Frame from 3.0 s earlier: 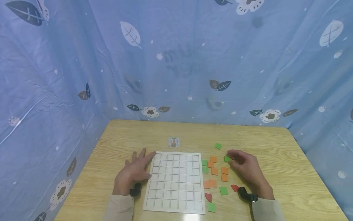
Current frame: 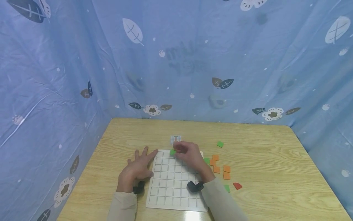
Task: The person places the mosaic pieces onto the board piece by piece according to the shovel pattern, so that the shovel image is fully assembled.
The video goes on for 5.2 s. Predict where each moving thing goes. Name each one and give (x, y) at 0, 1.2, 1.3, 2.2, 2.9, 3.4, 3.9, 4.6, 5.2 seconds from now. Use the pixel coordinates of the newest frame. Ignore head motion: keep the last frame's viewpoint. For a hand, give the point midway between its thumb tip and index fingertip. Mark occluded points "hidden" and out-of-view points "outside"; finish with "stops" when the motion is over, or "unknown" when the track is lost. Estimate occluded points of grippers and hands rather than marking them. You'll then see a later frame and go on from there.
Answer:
right hand: (174, 152) (174, 152) (175, 151) (212, 134) (224, 137) (223, 142) stops

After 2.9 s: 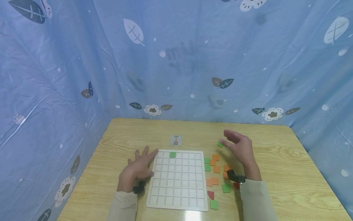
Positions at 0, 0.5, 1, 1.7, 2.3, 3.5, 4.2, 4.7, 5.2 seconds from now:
green square tile: (220, 145) (220, 145) (220, 144) (221, 144) (221, 144) (208, 140) (193, 144) (185, 150) (182, 153)
right hand: (224, 137) (223, 142) (223, 143) (224, 143) (225, 144) (211, 139) (195, 144) (187, 149) (183, 152)

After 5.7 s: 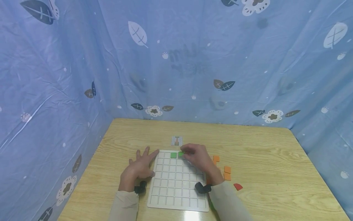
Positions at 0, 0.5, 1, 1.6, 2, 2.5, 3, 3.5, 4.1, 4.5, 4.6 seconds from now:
right hand: (182, 153) (182, 154) (181, 155) (182, 153) (194, 153) (213, 159) (227, 165) (237, 168) (233, 168) stops

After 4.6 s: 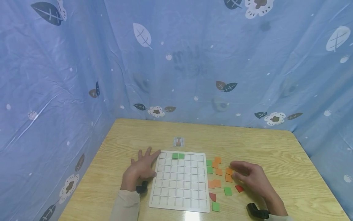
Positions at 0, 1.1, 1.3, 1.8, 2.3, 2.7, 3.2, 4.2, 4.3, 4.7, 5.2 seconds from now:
orange square tile: (229, 171) (229, 171) (229, 172) (228, 172) (229, 170) (231, 167) (223, 161) (202, 153) (200, 153) (194, 154) (189, 157)
right hand: (232, 170) (231, 170) (231, 171) (231, 172) (232, 170) (235, 166) (227, 161) (205, 153) (203, 153) (197, 154) (191, 156)

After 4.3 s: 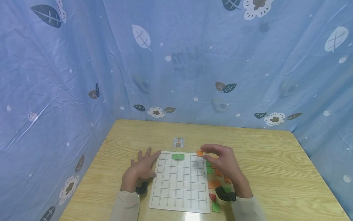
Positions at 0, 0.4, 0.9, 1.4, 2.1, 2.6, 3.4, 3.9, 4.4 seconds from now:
orange square tile: (200, 153) (193, 154) (188, 157) (185, 159) (182, 162) stops
right hand: (203, 154) (196, 154) (191, 157) (187, 159) (184, 162) (184, 162) (184, 162) (194, 155) (215, 151)

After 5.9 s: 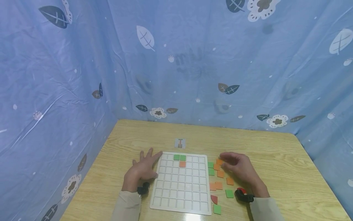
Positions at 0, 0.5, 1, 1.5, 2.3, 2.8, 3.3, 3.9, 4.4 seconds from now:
orange square tile: (220, 162) (220, 162) (221, 161) (221, 160) (205, 157) (193, 162) (186, 167) (183, 170) (182, 171)
right hand: (223, 162) (222, 162) (223, 161) (224, 159) (208, 157) (196, 162) (188, 168) (185, 170) (184, 170)

